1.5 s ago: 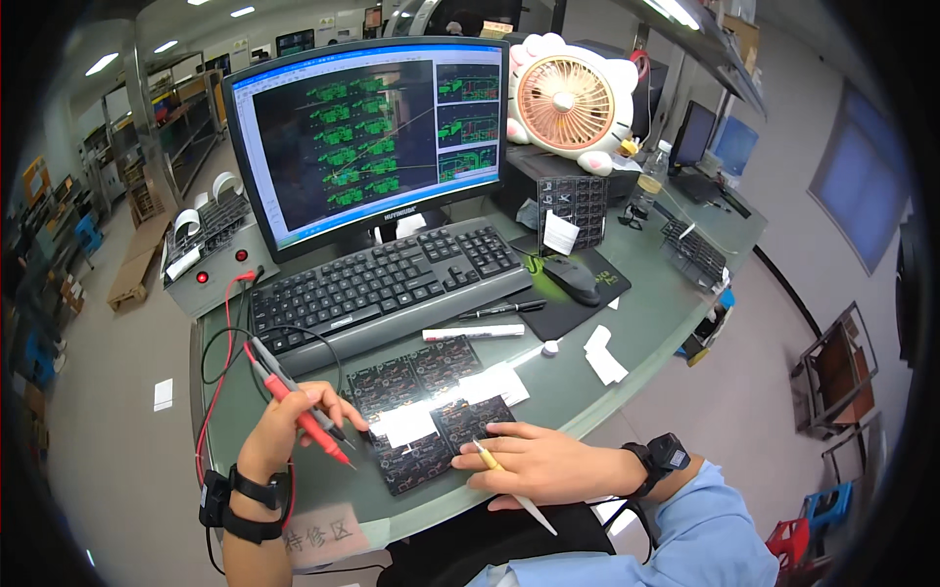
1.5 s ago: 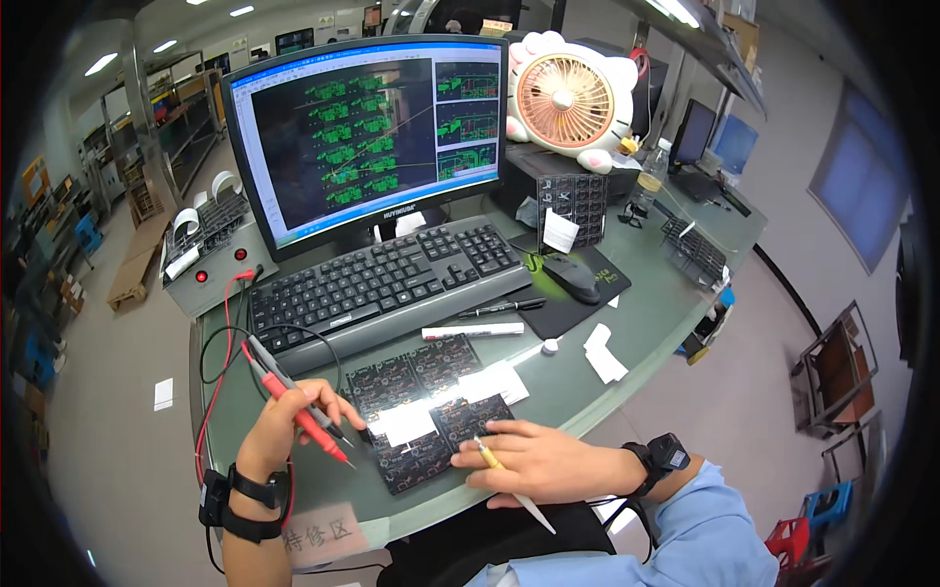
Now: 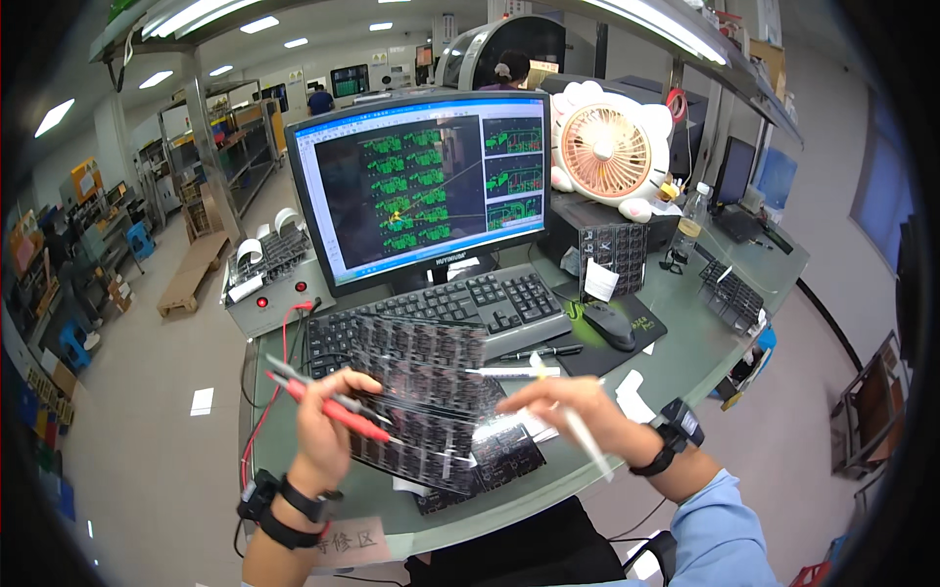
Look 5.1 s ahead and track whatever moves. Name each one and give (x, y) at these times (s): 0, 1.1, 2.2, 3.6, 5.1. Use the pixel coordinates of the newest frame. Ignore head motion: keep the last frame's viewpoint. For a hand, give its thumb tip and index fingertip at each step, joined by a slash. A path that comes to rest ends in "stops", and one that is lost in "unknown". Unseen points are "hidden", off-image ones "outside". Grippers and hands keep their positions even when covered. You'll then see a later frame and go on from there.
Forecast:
red test probe: (335, 409) (391, 432) (399, 445) (414, 434) (402, 434)
gray test probe: (332, 393) (393, 421) (391, 431) (394, 410) (520, 422)
white craft knife with yellow tip: (574, 421) (625, 334) (620, 340) (461, 425) (521, 437)
black circuit board panel: (416, 401) (451, 447) stops
left hand: (331, 377)/(374, 391) (422, 430)/(425, 427) (428, 445)/(419, 435) (441, 438)/(436, 426) (434, 441)/(420, 431)
right hand: (526, 412)/(517, 397) (606, 330)/(611, 302) (608, 336)/(608, 306) (429, 434)/(422, 407) (480, 449)/(493, 442)

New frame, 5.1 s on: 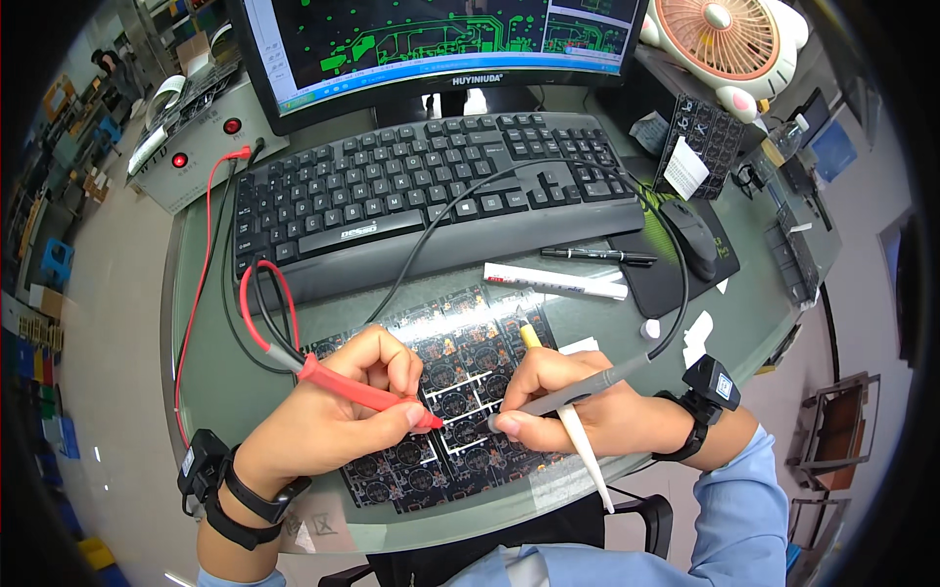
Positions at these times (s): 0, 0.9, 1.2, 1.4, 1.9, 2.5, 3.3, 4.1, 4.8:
red test probe: (367, 395) (348, 354) (324, 320) (325, 326) (364, 374) (356, 317) (359, 315) (356, 325) (353, 316)
gray test probe: (570, 392) (582, 377) (581, 347) (574, 347) (557, 371) (576, 405) (437, 454) (570, 307) (537, 337)
white craft knife with yellow tip: (568, 418) (583, 411) (584, 383) (585, 387) (567, 410) (579, 434) (455, 489) (594, 341) (571, 360)
left hand: (423, 413)/(399, 388) (401, 365)/(382, 360) (354, 313)/(352, 324) (367, 327)/(357, 330) (417, 383)/(396, 365) (387, 309)/(389, 323) (392, 306)/(394, 320) (396, 321)/(387, 329) (393, 312)/(381, 321)
right hand: (499, 430)/(519, 414) (507, 418)/(534, 406) (513, 379)/(540, 380) (506, 379)/(534, 378) (497, 413)/(507, 400) (498, 434)/(524, 424) (387, 506)/(417, 485) (526, 310)/(536, 313) (500, 354)/(515, 329)

